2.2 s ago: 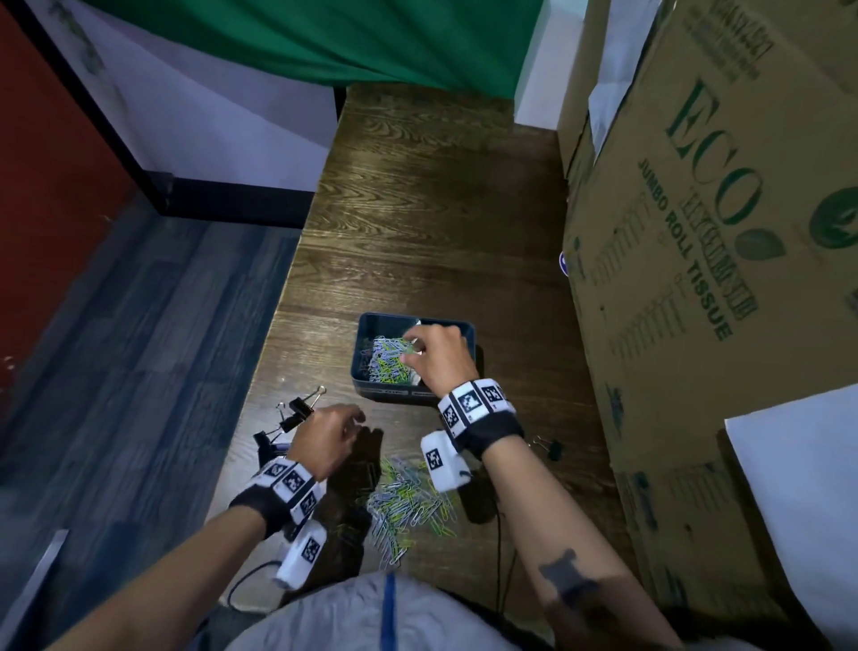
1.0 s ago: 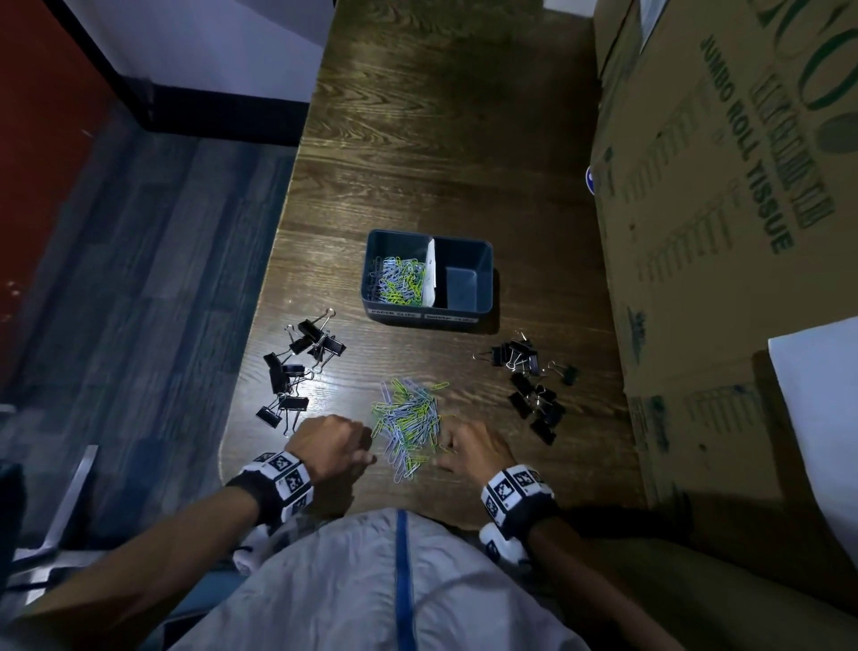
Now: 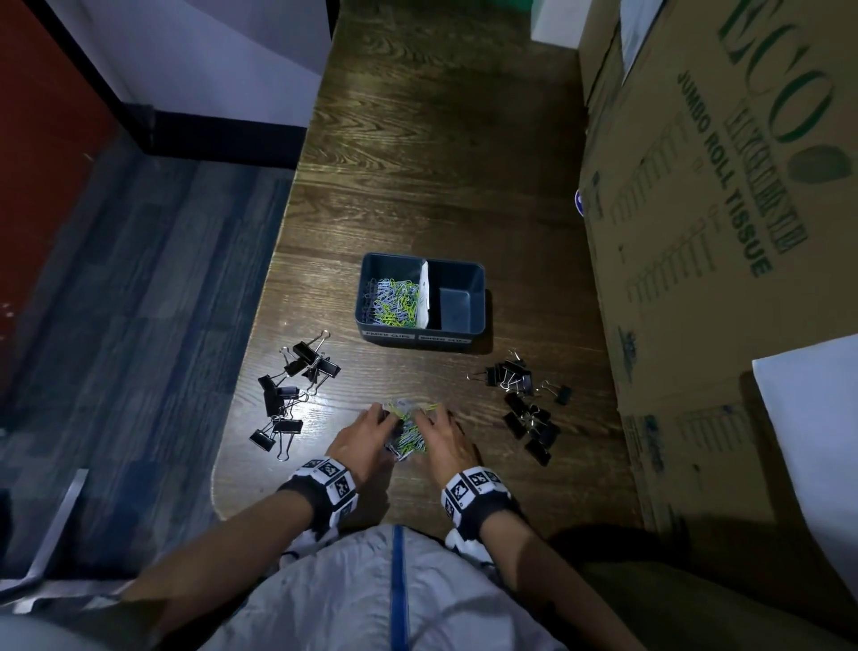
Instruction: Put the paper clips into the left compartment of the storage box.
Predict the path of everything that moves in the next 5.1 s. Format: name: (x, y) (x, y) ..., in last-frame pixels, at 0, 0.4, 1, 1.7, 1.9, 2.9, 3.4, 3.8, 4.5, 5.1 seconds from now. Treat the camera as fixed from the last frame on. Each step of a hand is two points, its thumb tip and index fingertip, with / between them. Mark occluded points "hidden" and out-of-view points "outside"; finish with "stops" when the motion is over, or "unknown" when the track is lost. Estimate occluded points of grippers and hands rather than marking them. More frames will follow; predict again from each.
left hand: (392, 456)/(398, 420) (364, 433)/(376, 423) (380, 290)/(384, 282) (362, 431)/(360, 406) (352, 473)/(361, 420) (375, 439)/(382, 421) (377, 377)/(374, 377) (379, 312)/(383, 301) (357, 442)/(354, 419) (392, 444)/(385, 419)
right hand: (417, 459)/(412, 418) (442, 435)/(437, 424) (442, 397)/(438, 392) (420, 353)/(419, 341) (453, 445)/(443, 388) (435, 425)/(421, 410) (441, 431)/(439, 423) (427, 368)/(425, 379) (423, 408)/(424, 380) (413, 447)/(418, 408)

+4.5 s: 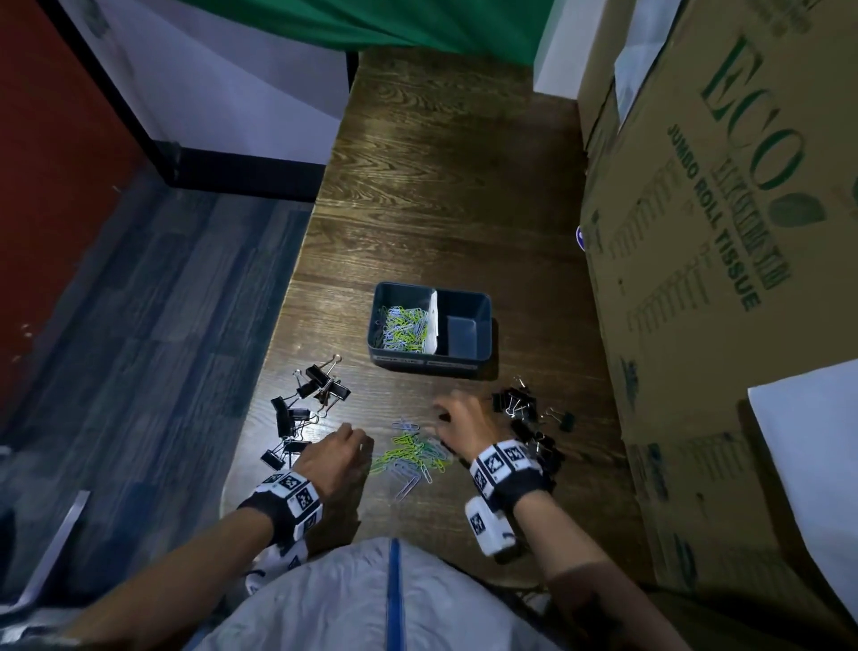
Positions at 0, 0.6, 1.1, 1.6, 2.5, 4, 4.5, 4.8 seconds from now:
left hand: (366, 465)/(363, 442) (400, 467)/(393, 443) (406, 488)/(406, 416) (393, 459)/(397, 445) (407, 328)/(407, 309) (404, 487)/(397, 434) (392, 462)/(405, 445) (386, 438)/(390, 433)
right hand: (430, 433)/(432, 405) (420, 472)/(426, 433) (411, 487)/(419, 436) (435, 456)/(420, 444) (442, 404)/(432, 402) (421, 482)/(424, 430) (438, 461)/(421, 451) (435, 459)/(428, 452)

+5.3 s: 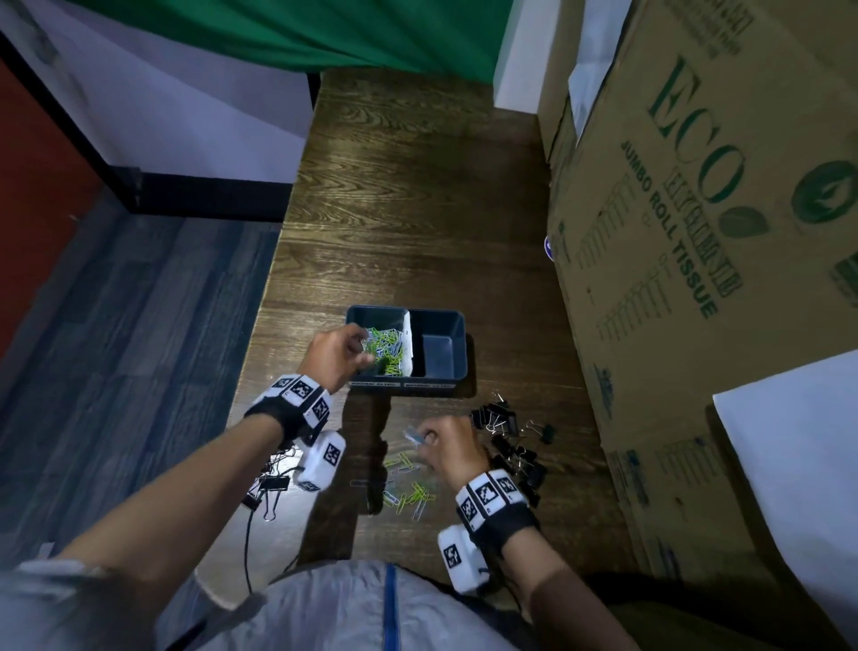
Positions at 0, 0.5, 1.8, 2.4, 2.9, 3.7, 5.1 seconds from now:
left hand: (372, 359)/(367, 340) (353, 469)/(357, 457) (380, 499)/(393, 470) (369, 471)/(376, 469) (365, 379)/(368, 362) (363, 528)/(372, 486) (378, 423)/(386, 423)
right hand: (420, 446)/(416, 444) (406, 378)/(402, 374) (413, 505)/(400, 490) (416, 492)/(415, 488) (412, 433)/(413, 443) (426, 513)/(407, 473) (432, 493)/(425, 493)

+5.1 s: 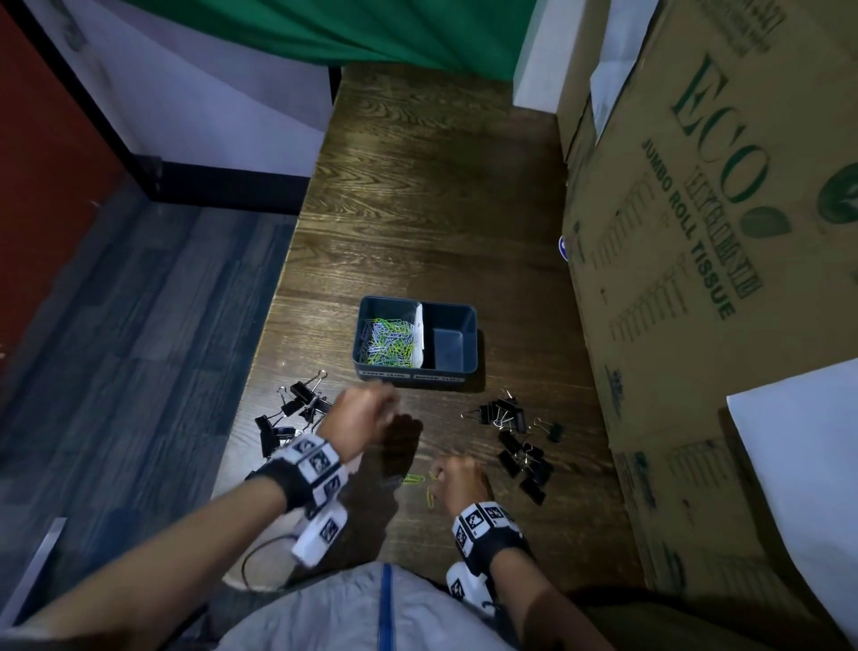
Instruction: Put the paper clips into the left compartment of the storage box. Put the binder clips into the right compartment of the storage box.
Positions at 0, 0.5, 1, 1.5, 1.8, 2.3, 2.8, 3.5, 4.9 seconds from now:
pile of colored paper clips: (413, 479) (413, 479) (413, 479) (413, 479) (411, 479) (410, 481) (404, 479) (392, 332) (389, 342)
bunch of black binder clips: (517, 442) (517, 442) (517, 442) (517, 442) (517, 442) (517, 442) (517, 442) (517, 442) (495, 416)
left hand: (387, 412)/(395, 413) (375, 406)/(379, 407) (372, 482)/(373, 472) (382, 500)/(392, 477) (390, 488)/(393, 477) (387, 486)/(390, 483) (380, 491)/(384, 486) (391, 340)/(389, 331) (409, 487)/(406, 479)
right hand: (437, 485)/(430, 484) (431, 403)/(421, 414) (429, 404)/(416, 405) (435, 497)/(422, 494) (422, 497)/(414, 471) (418, 482)/(414, 482) (418, 496)/(408, 481) (433, 433)/(425, 428) (475, 438)/(506, 400)

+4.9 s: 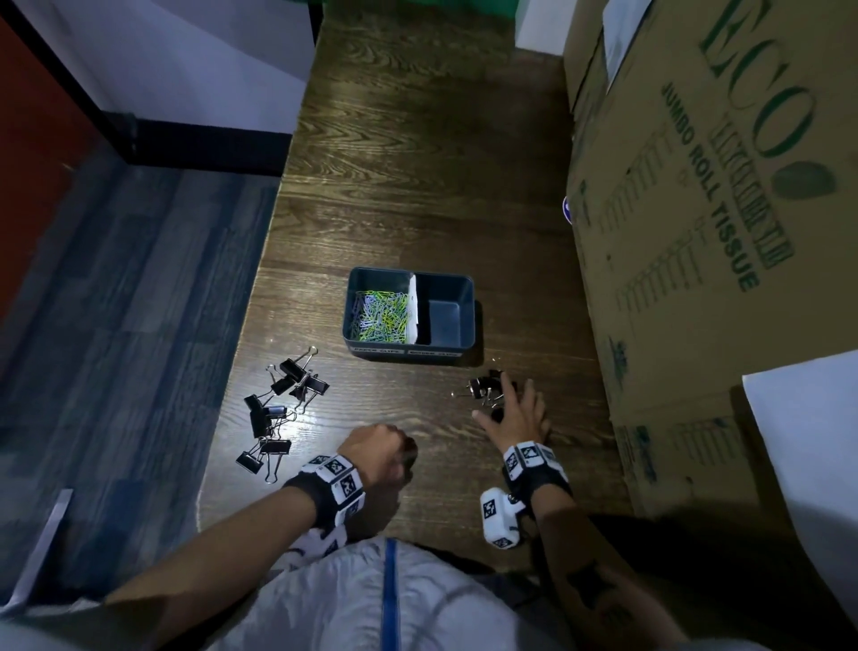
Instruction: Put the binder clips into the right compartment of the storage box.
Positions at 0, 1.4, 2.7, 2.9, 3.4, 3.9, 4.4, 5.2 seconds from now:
bunch of black binder clips: (277, 411) (290, 435) (368, 447) (373, 452) (393, 445) (384, 455) (410, 446) (422, 463)
bunch of black binder clips: (493, 392) (412, 418) (413, 436) (417, 438) (409, 440) (429, 441) (431, 430) (448, 441)
left hand: (405, 465)/(402, 458) (391, 443)/(389, 401) (376, 474)/(390, 416) (383, 472)/(368, 394) (384, 469)/(394, 393) (376, 474)/(360, 401) (411, 435)/(410, 392) (446, 335)/(452, 302)
right hand: (472, 413)/(505, 374) (405, 431)/(415, 394) (413, 454)/(432, 406) (418, 455)/(438, 393) (408, 452)/(400, 397) (440, 479)/(444, 400) (427, 443)/(432, 398) (461, 372)/(460, 359)

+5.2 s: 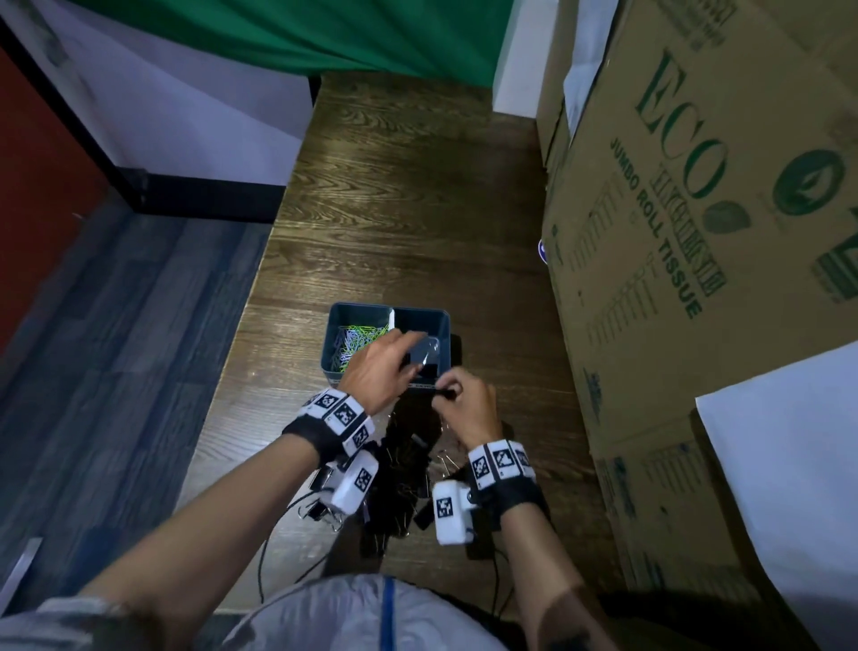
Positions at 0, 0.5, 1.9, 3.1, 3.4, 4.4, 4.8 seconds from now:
bunch of black binder clips: (389, 477) (389, 477) (389, 477) (395, 484) (395, 491) (383, 497) (383, 497)
left hand: (420, 365)/(425, 333) (337, 510)/(327, 459) (417, 346)/(412, 342) (397, 478)/(418, 425) (392, 477)/(403, 438) (407, 374)/(407, 375) (356, 503)/(343, 453)
right hand: (436, 402)/(434, 389) (443, 443)/(469, 425) (460, 429)/(453, 416) (431, 494)/(430, 433) (437, 484)/(444, 437) (441, 385)/(450, 376) (428, 413)/(434, 397)

